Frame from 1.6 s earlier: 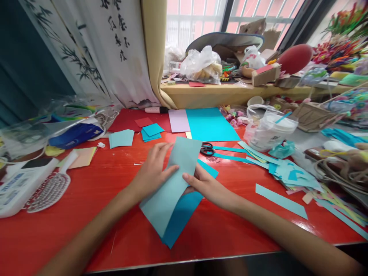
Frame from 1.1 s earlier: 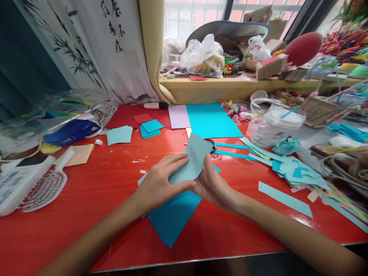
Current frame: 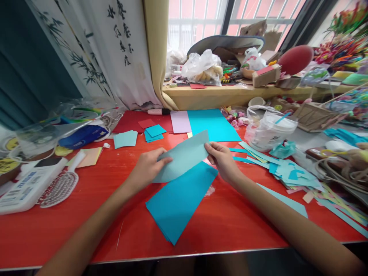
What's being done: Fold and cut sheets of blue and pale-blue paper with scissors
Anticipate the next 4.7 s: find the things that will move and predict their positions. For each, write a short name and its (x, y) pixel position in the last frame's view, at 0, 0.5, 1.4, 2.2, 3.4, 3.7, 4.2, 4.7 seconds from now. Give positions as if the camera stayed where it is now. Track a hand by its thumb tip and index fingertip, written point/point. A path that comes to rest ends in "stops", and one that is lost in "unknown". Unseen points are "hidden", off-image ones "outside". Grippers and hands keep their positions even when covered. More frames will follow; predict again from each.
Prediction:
pale-blue paper rectangle: (182, 157) (181, 154) (183, 143) (185, 193) (180, 152) (180, 152) (179, 156) (177, 154)
blue paper rectangle: (181, 199) (181, 199) (181, 199) (192, 216) (180, 142) (180, 142) (180, 142) (177, 169)
left hand: (172, 158)/(167, 162) (163, 148)/(152, 157) (155, 143)/(150, 150) (169, 229)/(171, 207) (159, 158)/(158, 153) (159, 158)/(158, 155) (160, 160)/(160, 153) (157, 158)/(159, 156)
right hand: (206, 144)/(209, 154) (213, 138)/(220, 149) (216, 137)/(216, 143) (203, 158)/(200, 156) (204, 151)/(200, 141) (204, 149)/(199, 144) (203, 154)/(197, 149) (200, 157)/(199, 154)

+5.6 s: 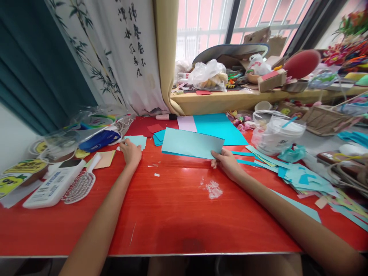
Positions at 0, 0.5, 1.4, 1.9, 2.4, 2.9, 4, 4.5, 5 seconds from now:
pale-blue paper rectangle: (192, 144) (191, 150) (191, 151) (191, 154) (191, 151) (190, 152) (187, 152) (184, 147) (185, 146)
blue paper rectangle: (187, 156) (184, 163) (190, 144) (191, 167) hidden hidden (188, 140) (187, 158) (188, 158)
left hand: (141, 146)/(129, 139) (176, 150)/(169, 140) (175, 155)/(174, 150) (176, 157)/(174, 155) (175, 155)/(176, 152) (173, 155)/(173, 150) (170, 154)/(170, 152) (167, 152)/(168, 148) (168, 153)/(168, 148)
right hand: (211, 151)/(212, 152) (209, 153)/(207, 153) (210, 154)/(208, 149) (209, 154)/(207, 151) (212, 154)/(207, 148) (212, 153)/(207, 148) (213, 151)/(208, 149) (215, 148)/(210, 152) (209, 156)/(206, 157)

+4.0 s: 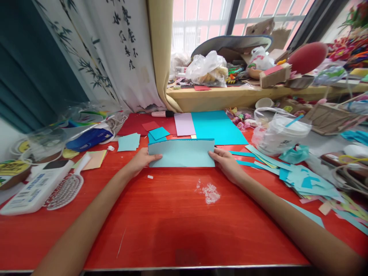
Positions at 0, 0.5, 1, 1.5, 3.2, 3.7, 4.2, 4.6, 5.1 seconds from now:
pale-blue paper rectangle: (182, 153) (178, 148) (179, 147) (179, 147) (146, 129) (129, 139) stops
blue paper rectangle: (183, 140) (183, 159) (183, 159) (184, 160) hidden hidden hidden hidden hidden
left hand: (164, 155)/(164, 152) (161, 153)/(162, 148) (161, 154)/(163, 149) (162, 154)/(163, 149) (139, 141)/(137, 136) (118, 138)/(106, 128) (168, 147)/(174, 139) (213, 140)/(213, 134) (224, 145)/(220, 139)
right hand: (210, 152)/(204, 150) (212, 149)/(207, 153) (206, 157)/(202, 159) (209, 154)/(212, 159) (211, 153)/(210, 146) unknown

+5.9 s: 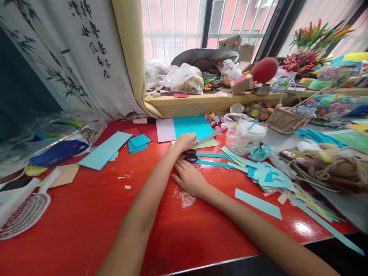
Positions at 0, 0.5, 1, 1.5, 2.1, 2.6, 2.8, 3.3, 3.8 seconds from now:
large blue paper sheet: (193, 128) (198, 132) (198, 133) (199, 133) (199, 133) (199, 132) (198, 129) (195, 127) (193, 132)
left hand: (199, 141)/(196, 140) (190, 144)/(194, 142) (180, 148)/(182, 148) (181, 148)/(180, 149) (180, 147)/(179, 148) (181, 146)/(180, 147) (182, 140)/(181, 141) (182, 136)/(182, 137) (185, 144)/(184, 147)
right hand: (173, 175)/(172, 162) (172, 174)/(172, 162) (173, 174)/(173, 162) (172, 174)/(173, 162) (173, 174)/(173, 162) (173, 174)/(173, 162) (173, 175)/(173, 162) (189, 153)/(187, 151) (193, 146)/(189, 150)

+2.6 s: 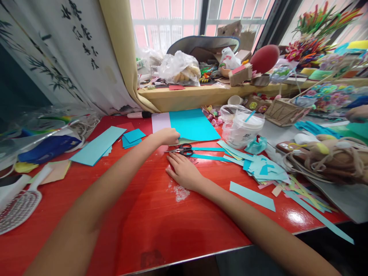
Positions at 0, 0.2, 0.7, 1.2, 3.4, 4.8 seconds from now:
large blue paper sheet: (193, 125) (192, 123) (189, 120) (186, 125) hidden (137, 211)
left hand: (176, 141)/(175, 141) (176, 135)/(176, 136) (177, 130)/(177, 131) (180, 138)/(178, 141) unknown
right hand: (167, 169)/(167, 157) (166, 169)/(167, 157) (183, 147)/(180, 145) (187, 140)/(183, 144) (187, 146)/(189, 149) (182, 256)/(169, 229)

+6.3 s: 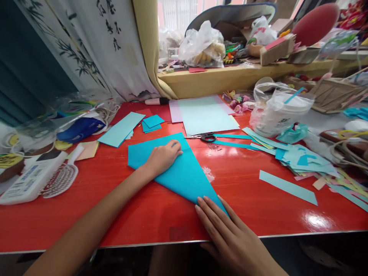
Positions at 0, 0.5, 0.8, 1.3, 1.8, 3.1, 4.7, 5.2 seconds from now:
large blue paper sheet: (178, 170) (179, 169) (179, 169) (180, 169) (179, 169) (176, 167) (159, 190) (165, 191)
left hand: (182, 152)/(178, 151) (182, 151)/(178, 152) (182, 151)/(178, 151) (182, 151)/(178, 151) (182, 151)/(178, 151) (171, 210)/(183, 185) (119, 206)/(134, 196) (144, 180)/(140, 165)
right hand: (204, 234)/(196, 210) (199, 247)/(196, 214) (197, 259)/(197, 217) (206, 256)/(205, 222) (228, 248)/(219, 223) (233, 243)/(221, 229) (220, 159)/(211, 163) (208, 141)/(208, 138)

